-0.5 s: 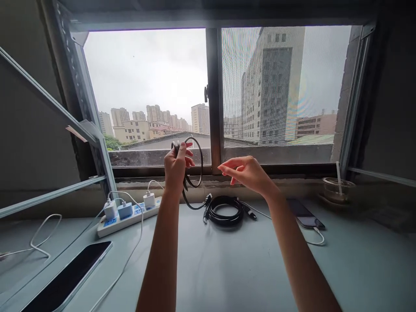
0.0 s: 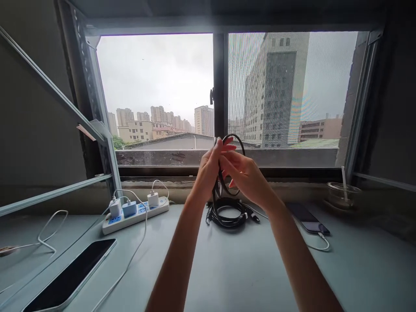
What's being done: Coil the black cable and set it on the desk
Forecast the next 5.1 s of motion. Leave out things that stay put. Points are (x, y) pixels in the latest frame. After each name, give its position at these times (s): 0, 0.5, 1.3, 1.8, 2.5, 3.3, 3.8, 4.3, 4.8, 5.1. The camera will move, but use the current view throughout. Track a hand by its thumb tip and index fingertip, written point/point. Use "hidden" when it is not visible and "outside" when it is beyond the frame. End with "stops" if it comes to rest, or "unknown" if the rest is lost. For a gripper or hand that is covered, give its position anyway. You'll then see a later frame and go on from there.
black HDMI cable: (229, 166) (264, 179) (256, 184) (227, 172) (226, 162) (236, 182) (226, 181) (228, 181) (235, 187) (251, 188)
right hand: (219, 160)/(213, 162) (228, 160)/(230, 158) (231, 156)/(228, 162) (241, 155)/(234, 152) (331, 124)/(299, 127) (314, 124)/(290, 140) (221, 162)/(223, 155) (241, 153)/(238, 141) (227, 170)/(229, 149) (247, 162)/(251, 148)

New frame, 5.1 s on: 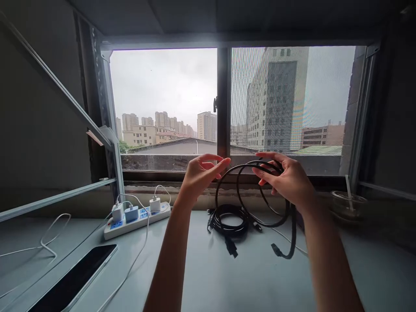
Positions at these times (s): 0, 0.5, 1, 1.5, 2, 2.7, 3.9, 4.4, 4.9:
black HDMI cable: (255, 195) (266, 194) (253, 184) (262, 181) (259, 169) (256, 156) (242, 179) (244, 183) (242, 178)
left hand: (231, 163)/(226, 165) (249, 172)/(247, 166) (231, 165)/(222, 181) (247, 175)/(244, 185) (272, 184)/(280, 223) (245, 174)/(252, 171) (227, 173)/(228, 173) (233, 171)/(232, 172) (226, 155)/(222, 172)
right hand: (251, 169)/(255, 156) (258, 166)/(261, 148) (263, 158)/(268, 147) (268, 154)/(266, 141) (265, 157)/(265, 139) (278, 156)/(277, 146) (242, 166)/(247, 148) (251, 159)/(247, 156) (249, 159)/(249, 153)

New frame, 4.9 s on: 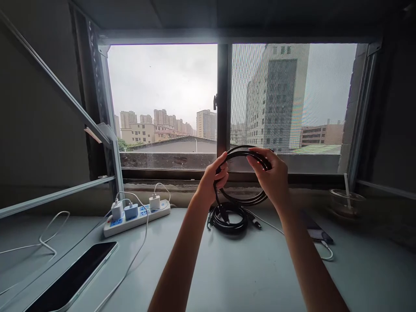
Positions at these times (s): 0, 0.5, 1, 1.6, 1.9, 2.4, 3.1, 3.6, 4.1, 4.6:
black HDMI cable: (242, 176) (247, 164) (252, 165) (248, 166) (237, 166) (229, 168) (243, 179) (234, 184) stops
left hand: (226, 153)/(222, 170) (223, 147)/(221, 173) (227, 149)/(225, 173) (223, 149)/(221, 176) (218, 147)/(212, 173) (214, 147)/(206, 172) (223, 153)/(219, 178) (226, 158)/(215, 176) (225, 170)/(216, 178) (225, 167)/(218, 175)
right hand: (249, 157)/(249, 151) (265, 146)/(264, 147) (274, 143)/(275, 153) (269, 143)/(270, 154) (248, 157)/(268, 138) (245, 158)/(248, 168) (262, 144)/(250, 167) (245, 169)/(241, 156) (244, 168)/(240, 158) (242, 168)/(240, 161)

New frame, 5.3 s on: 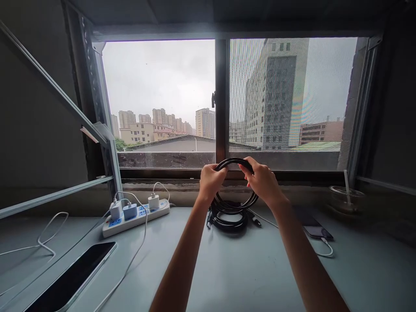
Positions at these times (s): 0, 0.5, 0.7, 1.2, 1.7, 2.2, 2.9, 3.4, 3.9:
black HDMI cable: (234, 185) (235, 185) (234, 186) (232, 186) (243, 183) (242, 164) (232, 200) (230, 210) (229, 214)
left hand: (228, 168)/(221, 177) (228, 168)/(221, 177) (226, 169)/(220, 177) (227, 169)/(217, 175) (233, 168)/(228, 173) (234, 166)/(241, 178) (223, 193)/(220, 204) (217, 210)/(216, 212) (216, 209)/(213, 207)
right hand: (241, 166)/(241, 168) (241, 167)/(241, 166) (240, 169)/(236, 159) (238, 167)/(236, 154) (248, 162)/(244, 152) (253, 152)/(248, 141) (244, 191)/(243, 187) (239, 201)/(240, 199) (240, 203)/(242, 204)

